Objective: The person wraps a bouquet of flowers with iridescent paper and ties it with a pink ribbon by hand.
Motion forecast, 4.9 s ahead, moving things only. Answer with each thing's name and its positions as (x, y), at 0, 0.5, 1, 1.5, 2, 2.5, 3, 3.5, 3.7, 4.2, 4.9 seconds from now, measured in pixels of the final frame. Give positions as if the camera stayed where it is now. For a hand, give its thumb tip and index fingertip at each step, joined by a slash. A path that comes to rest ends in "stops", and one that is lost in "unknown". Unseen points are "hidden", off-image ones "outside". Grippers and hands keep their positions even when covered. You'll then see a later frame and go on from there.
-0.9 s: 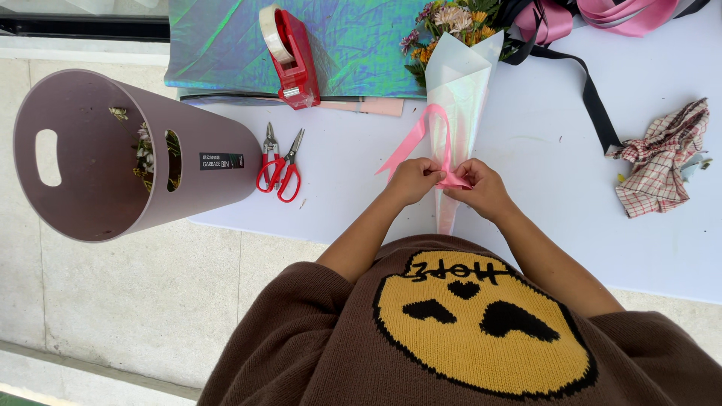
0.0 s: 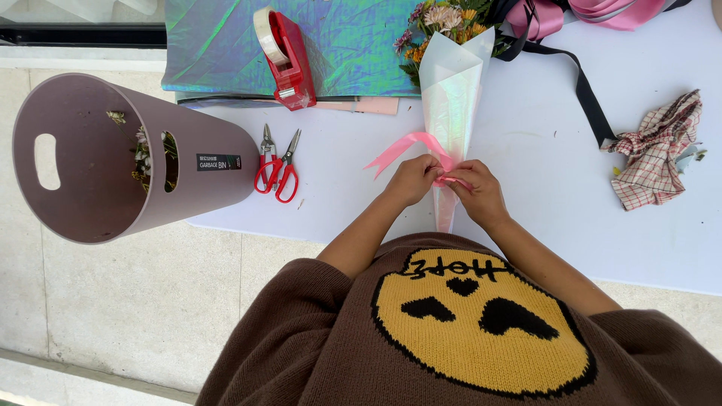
pink ribbon: (442, 169) (449, 176) (448, 176) (444, 177) (438, 181) (437, 186) (439, 181) (441, 182) (441, 181) (449, 175) (439, 181)
left hand: (440, 170)/(439, 172) (427, 163)/(428, 165) (432, 190)/(426, 181) (422, 184)/(420, 183) (408, 190)/(409, 190) (417, 199)/(414, 195) (415, 172)/(417, 178) (427, 192)/(419, 189) (438, 196)/(433, 191) (430, 188)/(431, 181) (417, 182)/(421, 174)
right hand: (446, 180)/(445, 176) (484, 190)/(482, 195) (467, 191)/(474, 177) (480, 173)/(477, 163) (470, 184)/(472, 165) (467, 191)/(466, 187) (450, 218)/(454, 220) (453, 195)/(461, 193) (443, 196)/(447, 197) (467, 180)/(462, 162) (455, 221)/(455, 215)

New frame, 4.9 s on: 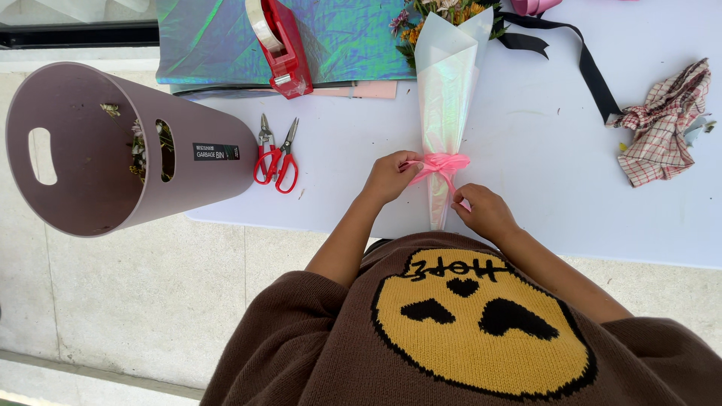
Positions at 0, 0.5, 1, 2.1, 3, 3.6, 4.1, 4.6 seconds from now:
left hand: (418, 166)/(421, 158) (411, 165)/(396, 157) (439, 172)/(438, 162) (439, 166)/(437, 162) (441, 154)/(440, 150) (412, 156)/(409, 159) (428, 194)/(421, 183) (412, 178)/(412, 176)
right hand: (457, 205)/(457, 199) (459, 161)/(462, 160) (463, 158)/(460, 161) (459, 164)/(460, 150) (463, 163)/(469, 161) (454, 176)/(457, 180) (446, 189)/(454, 190) (435, 198)/(436, 205)

